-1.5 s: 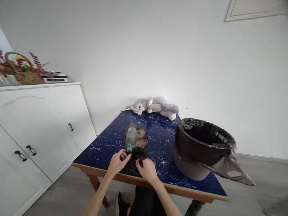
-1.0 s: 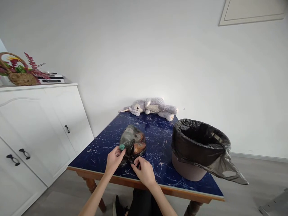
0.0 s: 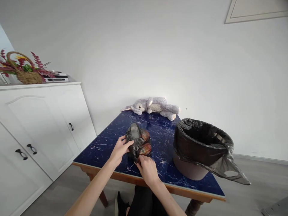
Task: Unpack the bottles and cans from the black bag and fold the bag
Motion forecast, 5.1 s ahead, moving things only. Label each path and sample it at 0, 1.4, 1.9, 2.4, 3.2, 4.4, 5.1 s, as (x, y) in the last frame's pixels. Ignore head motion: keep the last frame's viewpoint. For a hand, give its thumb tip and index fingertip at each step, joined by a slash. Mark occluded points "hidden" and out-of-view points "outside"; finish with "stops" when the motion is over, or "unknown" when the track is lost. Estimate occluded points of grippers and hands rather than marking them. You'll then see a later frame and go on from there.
black plastic bag: (137, 143) (122, 158) (124, 156) (124, 156) (128, 158) (131, 155) (129, 153)
orange soda can: (145, 149) (129, 163) (130, 165) hidden hidden (106, 137) (106, 137)
orange soda can: (144, 136) (149, 145) stops
left hand: (135, 140)/(129, 137) (119, 177)/(120, 172) (127, 171)/(123, 169) (127, 171)/(124, 162) unknown
right hand: (139, 162)/(138, 163) (155, 172)/(146, 164) (152, 166)/(148, 167) (152, 164)/(149, 166) (153, 164)/(149, 165) (150, 166)/(144, 161) (152, 166)/(147, 152)

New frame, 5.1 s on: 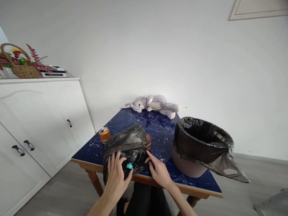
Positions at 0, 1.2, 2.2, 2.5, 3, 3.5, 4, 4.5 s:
clear bottle with teal cap: (124, 157) (123, 155) (82, 153) (76, 142) (95, 138) (99, 131) stops
left hand: (129, 169)/(128, 160) (129, 164)/(125, 163) (41, 145)/(50, 144) (58, 127)/(52, 128) (99, 137)/(89, 132) (105, 134)/(97, 129) (138, 179)/(146, 179) (125, 149)/(125, 142)
right hand: (151, 163)/(147, 150) (150, 164)/(147, 150) (149, 165)/(148, 150) (149, 165)/(147, 150) (150, 165)/(147, 151) (149, 164)/(147, 151) (150, 164)/(146, 153) (149, 163)/(143, 159)

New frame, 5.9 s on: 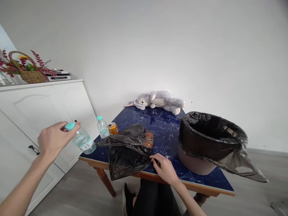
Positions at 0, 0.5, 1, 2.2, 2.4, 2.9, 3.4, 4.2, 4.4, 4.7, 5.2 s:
black plastic bag: (128, 151) (127, 152) (127, 152) (132, 151) (137, 149) (136, 155) (136, 156) (135, 157) (136, 156) (144, 168) (143, 178)
orange soda can: (148, 140) (148, 140) (148, 140) (148, 142) (145, 153) (100, 149) (110, 138) (113, 135) stops
right hand: (154, 160)/(149, 159) (154, 160)/(149, 159) (149, 161)/(151, 155) (157, 164)/(160, 170) (163, 150)/(165, 160) (165, 149)/(166, 159) (164, 150)/(166, 160) (160, 155)/(162, 164) (160, 168)/(165, 178) (177, 180)/(182, 193) (158, 151)/(155, 144)

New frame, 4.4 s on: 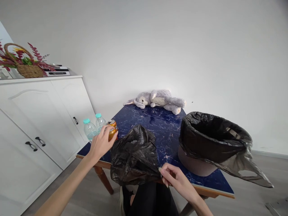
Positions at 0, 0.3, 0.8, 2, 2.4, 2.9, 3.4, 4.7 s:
black plastic bag: (135, 156) (144, 168) (141, 178) (147, 156) (144, 161) (144, 158) (134, 166) (134, 155)
left hand: (118, 134)/(114, 130) (128, 169)/(131, 162) (136, 157)/(139, 152) (133, 158)/(139, 149) (131, 163)/(137, 154) (130, 178)/(139, 169) (110, 171)/(121, 162) (146, 157)/(151, 146)
right hand: (160, 168)/(165, 179) (177, 182)/(182, 194) (158, 151)/(155, 144) (153, 136)/(155, 126) (152, 152)/(155, 144) (156, 157)/(159, 151) (161, 179)/(150, 159) (149, 158)/(148, 146)

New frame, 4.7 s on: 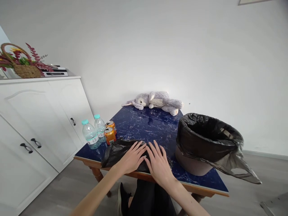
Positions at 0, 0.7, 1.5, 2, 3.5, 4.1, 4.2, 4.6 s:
black plastic bag: (133, 156) (137, 159) (141, 157) (146, 157) (146, 157) (148, 154) stops
left hand: (145, 158)/(150, 147) (120, 156)/(123, 147) (114, 171)/(122, 170) (137, 181)/(144, 171) (145, 151)/(144, 147) (154, 160)/(159, 149) (155, 162)/(157, 148) (149, 158)/(151, 148)
right hand: (147, 158)/(146, 147) (156, 173)/(155, 156) (126, 184)/(122, 159) (153, 154)/(143, 154) (151, 163)/(151, 149) (151, 160)/(149, 151) stops

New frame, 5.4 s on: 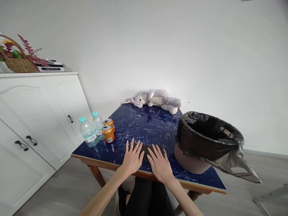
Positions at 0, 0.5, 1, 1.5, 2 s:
black plastic bag: (146, 153) (145, 153) (148, 155) (154, 142) (163, 137)
left hand: (144, 153)/(144, 143) (139, 151)/(140, 141) (133, 146)/(134, 137) (131, 145)/(131, 138) (132, 146)/(133, 140)
right hand: (148, 158)/(148, 148) (148, 157)/(148, 148) (142, 168)/(144, 153) (147, 153)/(150, 144) (149, 142)/(156, 137)

